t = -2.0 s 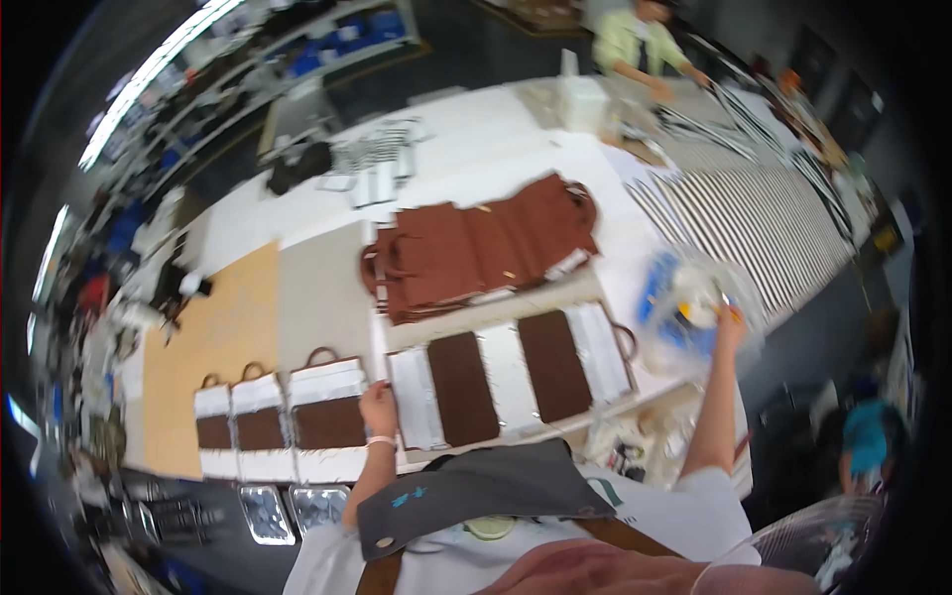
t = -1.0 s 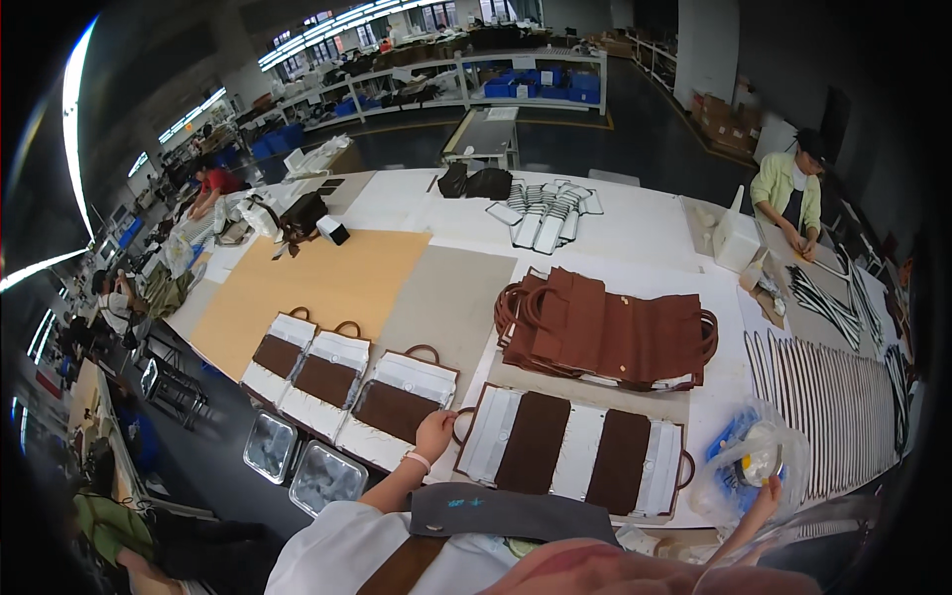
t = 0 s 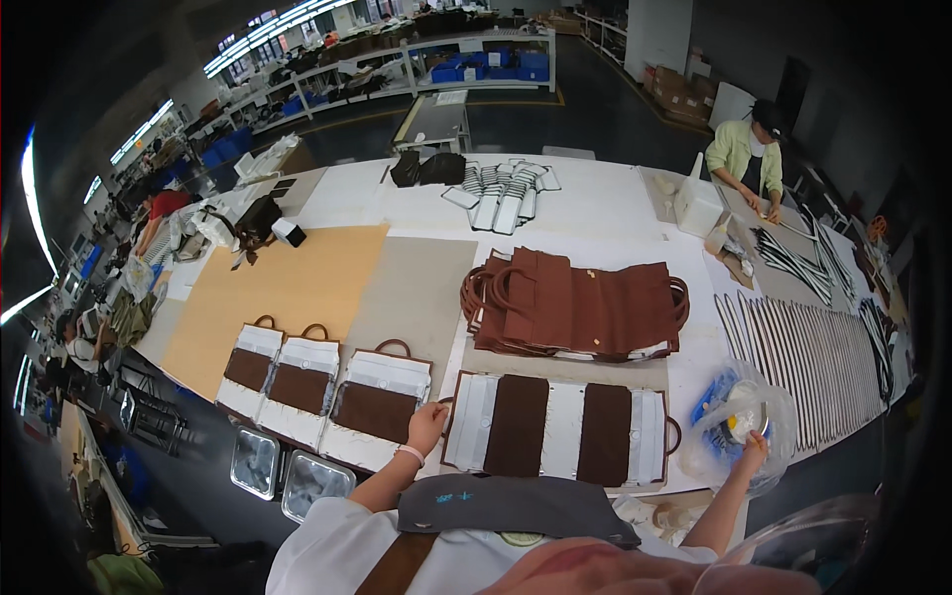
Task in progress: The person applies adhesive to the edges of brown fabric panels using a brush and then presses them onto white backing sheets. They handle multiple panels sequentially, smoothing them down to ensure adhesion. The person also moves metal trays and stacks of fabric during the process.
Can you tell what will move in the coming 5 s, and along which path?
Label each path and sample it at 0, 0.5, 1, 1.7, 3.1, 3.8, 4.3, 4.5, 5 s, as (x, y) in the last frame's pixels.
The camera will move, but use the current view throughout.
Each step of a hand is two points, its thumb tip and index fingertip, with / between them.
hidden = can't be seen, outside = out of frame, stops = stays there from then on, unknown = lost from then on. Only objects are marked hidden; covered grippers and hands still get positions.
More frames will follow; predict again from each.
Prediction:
yellow-handled glue brush: (762, 427) (757, 436) (751, 433) (752, 434) (759, 433) (768, 463) (628, 421) (609, 426) (604, 438)
left hand: (446, 411)/(444, 411) (457, 405)/(458, 403) (469, 377)/(466, 366) (480, 375)/(473, 372) (479, 373)/(477, 373) (460, 371)/(460, 371) (463, 371)/(464, 369) (462, 376)/(463, 372) (471, 384)/(470, 382)
right hand: (748, 440)/(750, 431) (750, 442)/(754, 433) (740, 442)/(742, 434) (740, 442)/(739, 440) (749, 440)/(752, 433) (779, 458)/(778, 455) (650, 412)/(644, 415) (634, 415)/(628, 418) (630, 421)/(626, 426)

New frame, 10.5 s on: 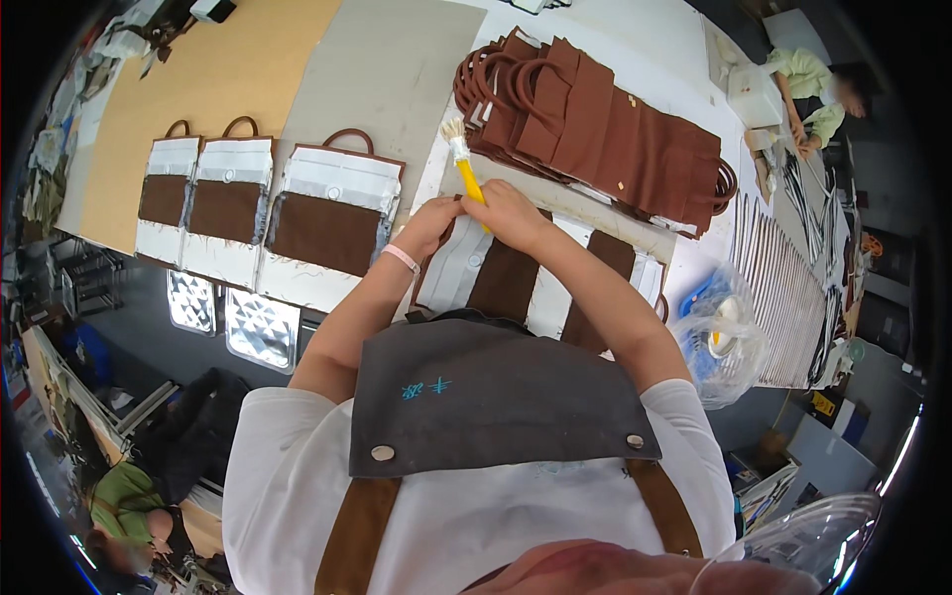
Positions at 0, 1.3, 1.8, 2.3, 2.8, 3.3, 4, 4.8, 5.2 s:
yellow-handled glue brush: (466, 167) (483, 162) (472, 169) (460, 171) (486, 160) (508, 144) (527, 209) (491, 195) (483, 198)
left hand: (469, 202)/(476, 204) (468, 204)/(476, 204) (469, 205)/(477, 203) (472, 208)/(478, 207) (468, 203)/(471, 207) (465, 201)/(465, 202) (449, 192)/(444, 185) (462, 251)/(469, 226) (462, 251)/(469, 226)
right hand: (481, 213)/(472, 205) (490, 215)/(479, 201) (487, 214)/(476, 205) (482, 215)/(472, 207) (493, 208)/(481, 196) (489, 193)/(489, 176) (528, 210)/(523, 204) (488, 205)/(487, 196) (481, 212)/(479, 203)

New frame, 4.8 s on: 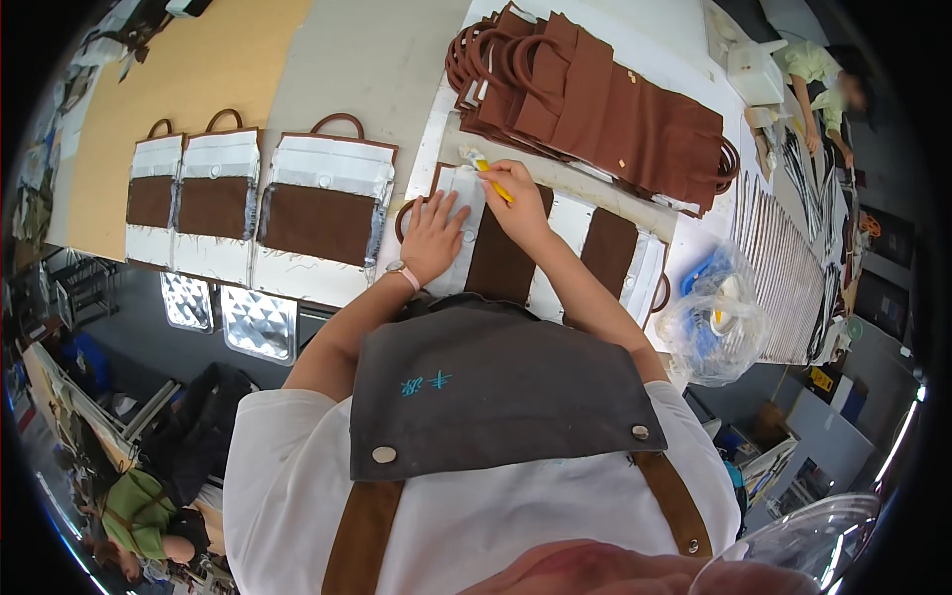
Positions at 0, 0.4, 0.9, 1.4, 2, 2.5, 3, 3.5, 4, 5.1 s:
yellow-handled glue brush: (488, 176) (480, 179) (522, 193) (551, 209) (562, 218) (568, 224) (586, 220) (614, 233) (631, 241) (672, 257)
right hand: (486, 187)/(485, 177) (478, 194)/(476, 185) (516, 196)/(514, 191) (546, 215)/(543, 204) (556, 227)/(551, 220) (562, 227)/(560, 216) (584, 229)/(585, 221) (612, 237)/(610, 229) (626, 241)/(627, 235) (667, 259)/(670, 251)

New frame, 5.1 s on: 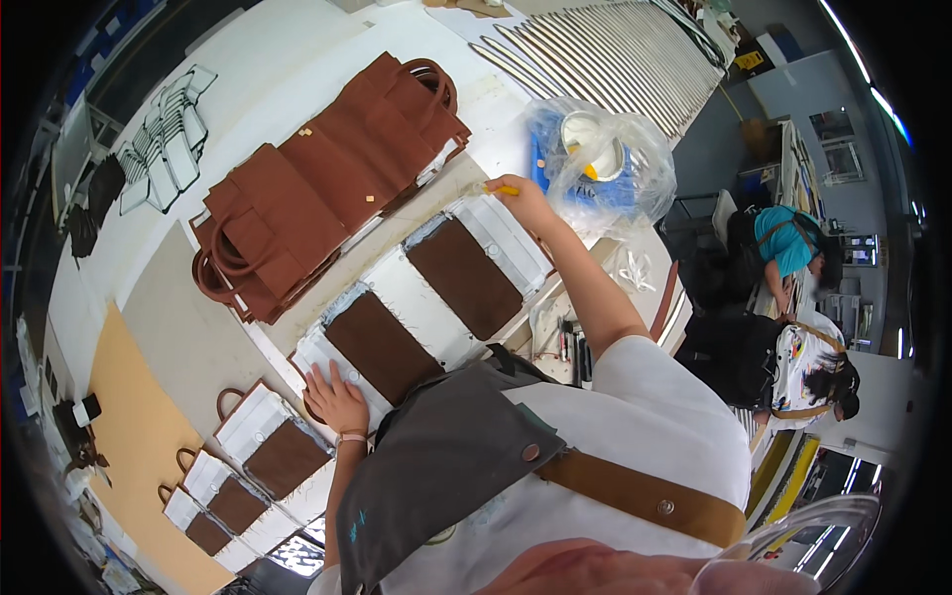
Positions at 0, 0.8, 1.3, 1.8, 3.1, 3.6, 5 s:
yellow-handled glue brush: (497, 189) (457, 216) (504, 202) (528, 205) (381, 260) (348, 300) (845, 87)
brown and white bag panel with two handles: (421, 311) (421, 311) (421, 311) (421, 311) (424, 315) (423, 316) (431, 201)
left hand: (346, 383)/(331, 361) (342, 383)/(327, 363) (341, 394)/(325, 374) (339, 418)/(322, 405) (347, 420)/(332, 405) (328, 410)/(306, 402) (337, 346)/(348, 342)
right hand: (496, 196)/(490, 188) (454, 222)/(448, 222) (495, 206)/(491, 200) (519, 198)/(516, 200) (369, 268)/(371, 264) (348, 307)/(342, 298) (791, 52)/(792, 34)

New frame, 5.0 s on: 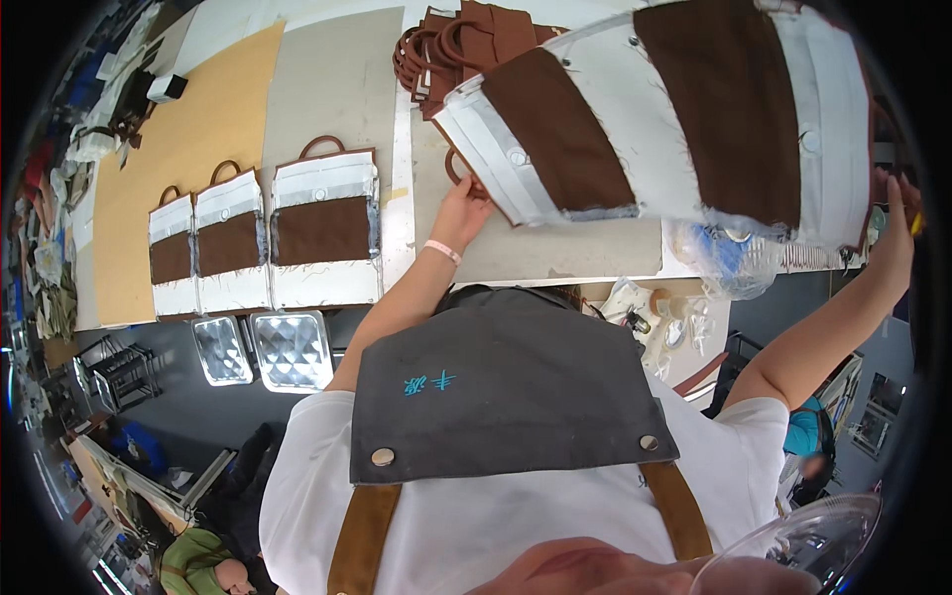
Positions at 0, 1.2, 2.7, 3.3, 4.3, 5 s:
yellow-handled glue brush: hidden (707, 205) (651, 162) (463, 145) (498, 148) (549, 163)
brown and white bag panel with two handles: (637, 122) (545, 210) stops
left hand: (464, 173)/(476, 177) (384, 204)/(384, 201) (459, 230)/(443, 177) unknown
right hand: (892, 183)/(898, 178) (677, 215)/(683, 205) (648, 164)/(650, 157) (464, 151)/(458, 146) (497, 155)/(492, 151) (539, 169)/(531, 170)

